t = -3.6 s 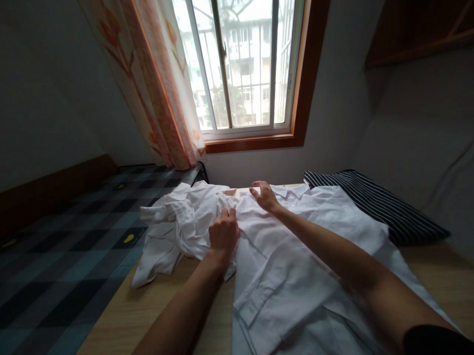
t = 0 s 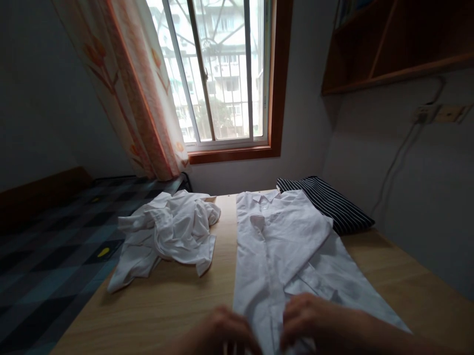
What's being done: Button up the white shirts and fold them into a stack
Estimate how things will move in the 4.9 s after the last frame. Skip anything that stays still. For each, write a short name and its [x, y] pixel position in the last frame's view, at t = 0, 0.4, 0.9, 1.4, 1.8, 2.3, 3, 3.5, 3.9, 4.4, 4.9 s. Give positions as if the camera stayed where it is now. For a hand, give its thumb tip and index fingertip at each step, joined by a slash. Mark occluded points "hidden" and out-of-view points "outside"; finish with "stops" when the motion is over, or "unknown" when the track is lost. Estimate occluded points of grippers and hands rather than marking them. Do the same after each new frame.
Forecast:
white button-up shirt: [289, 261] [283, 255] [283, 252] [281, 254] [283, 254] [286, 260] [286, 251] [287, 257] [296, 262] [297, 261] [286, 257]
left hand: [255, 319]/[259, 316] [247, 205]/[238, 199] [258, 212]/[254, 204] [251, 203]/[252, 201] [257, 204]/[255, 198] [258, 206]/[256, 199] [258, 204]/[255, 198] [259, 199]/[254, 198] [327, 204]/[318, 202] [303, 199]/[303, 198] unknown
right hand: [283, 348]/[284, 340] [256, 202]/[255, 197] [256, 190]/[257, 193] [257, 200]/[259, 200] [263, 212]/[260, 210] [254, 240]/[245, 234] [231, 329]/[221, 291] [276, 331]/[260, 289] [363, 289]/[359, 264] [402, 338]/[376, 289] unknown

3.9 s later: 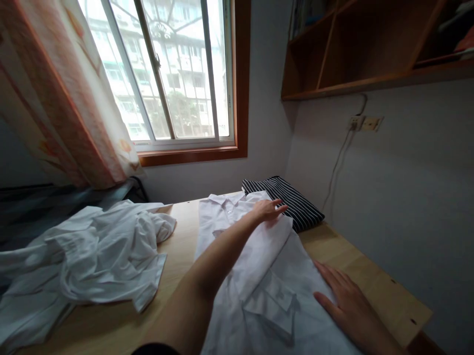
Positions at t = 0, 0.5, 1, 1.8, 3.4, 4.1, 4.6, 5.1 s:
white button-up shirt: [259, 271] [259, 271] [250, 268] [236, 264] [230, 282] [227, 296] [219, 293] [225, 304]
left hand: [286, 207]/[279, 204] [265, 202]/[265, 201] unknown
right hand: [318, 288]/[314, 263] [350, 332]/[328, 285] unknown

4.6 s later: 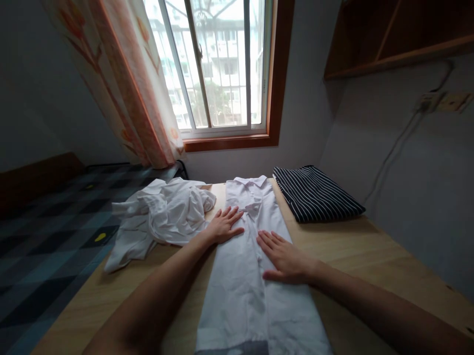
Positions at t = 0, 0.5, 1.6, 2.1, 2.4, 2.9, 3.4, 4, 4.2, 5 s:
white button-up shirt: [252, 254] [259, 264] [246, 289] [248, 234] [246, 237] [249, 236] [250, 238] [254, 235] [253, 235] [285, 163]
left hand: [244, 231]/[244, 213] [238, 295]/[252, 258] [181, 349]/[184, 334] [219, 202]/[216, 194] [236, 205]/[232, 200] [237, 208]/[227, 200] [236, 209]/[230, 202] [237, 209]/[233, 205] [250, 239]/[244, 227] [267, 198]/[276, 183]
right hand: [263, 280]/[256, 241] outside/[291, 319] unknown

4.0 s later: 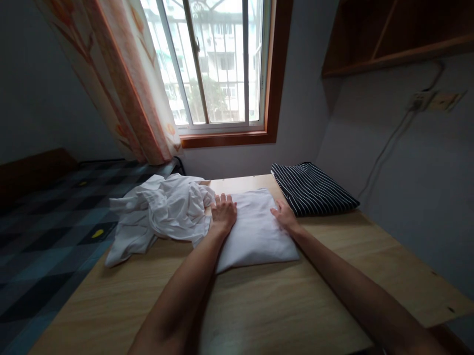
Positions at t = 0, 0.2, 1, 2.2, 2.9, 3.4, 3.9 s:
white button-up shirt: [253, 229] [253, 228] [284, 159] [313, 189] stops
white long-sleeved shirt: [169, 210] [169, 210] [169, 210] [167, 212] [218, 230] [222, 239] [230, 241]
left hand: [235, 204]/[231, 201] [250, 233]/[243, 221] [266, 193]/[275, 179] [169, 204]/[158, 203] [242, 244]/[238, 250] [200, 224]/[198, 217] [197, 218]/[202, 228]
right hand: [272, 210]/[275, 202] [282, 219]/[279, 218] [298, 155]/[290, 142] [315, 204]/[317, 197] [257, 245]/[249, 226] [267, 235]/[270, 230] [290, 203]/[297, 191]

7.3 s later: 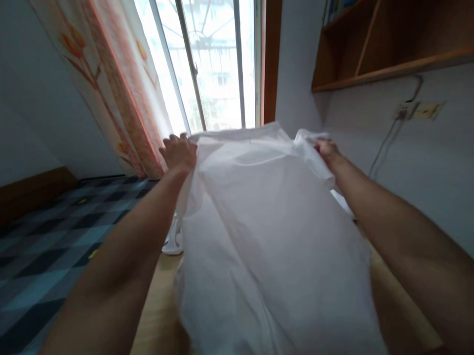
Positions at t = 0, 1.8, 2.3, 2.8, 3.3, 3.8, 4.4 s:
white long-sleeved shirt: [270, 242] [268, 265] [272, 266] [277, 253] [282, 253] [268, 257] [256, 252]
left hand: [199, 145]/[188, 140] [141, 312]/[147, 315] [167, 305]/[166, 314] outside [207, 264]/[199, 267] unknown

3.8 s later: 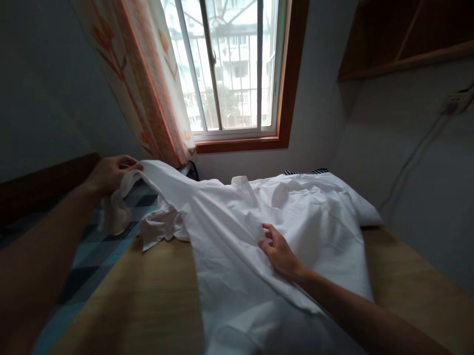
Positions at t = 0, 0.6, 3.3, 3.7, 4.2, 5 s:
white long-sleeved shirt: [278, 251] [266, 245] [251, 247] [259, 253] [252, 249] [253, 251]
right hand: [259, 241]/[258, 225] [350, 235]/[363, 228] unknown

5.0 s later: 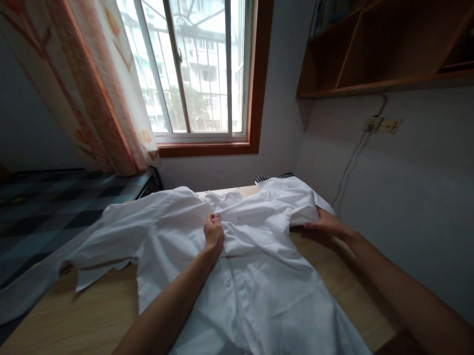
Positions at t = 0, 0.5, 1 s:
left hand: [217, 215]/[220, 217] [227, 218]/[223, 214] [215, 208]/[209, 202]
right hand: [305, 220]/[303, 209] [334, 169]/[323, 164] [299, 202]/[293, 194]

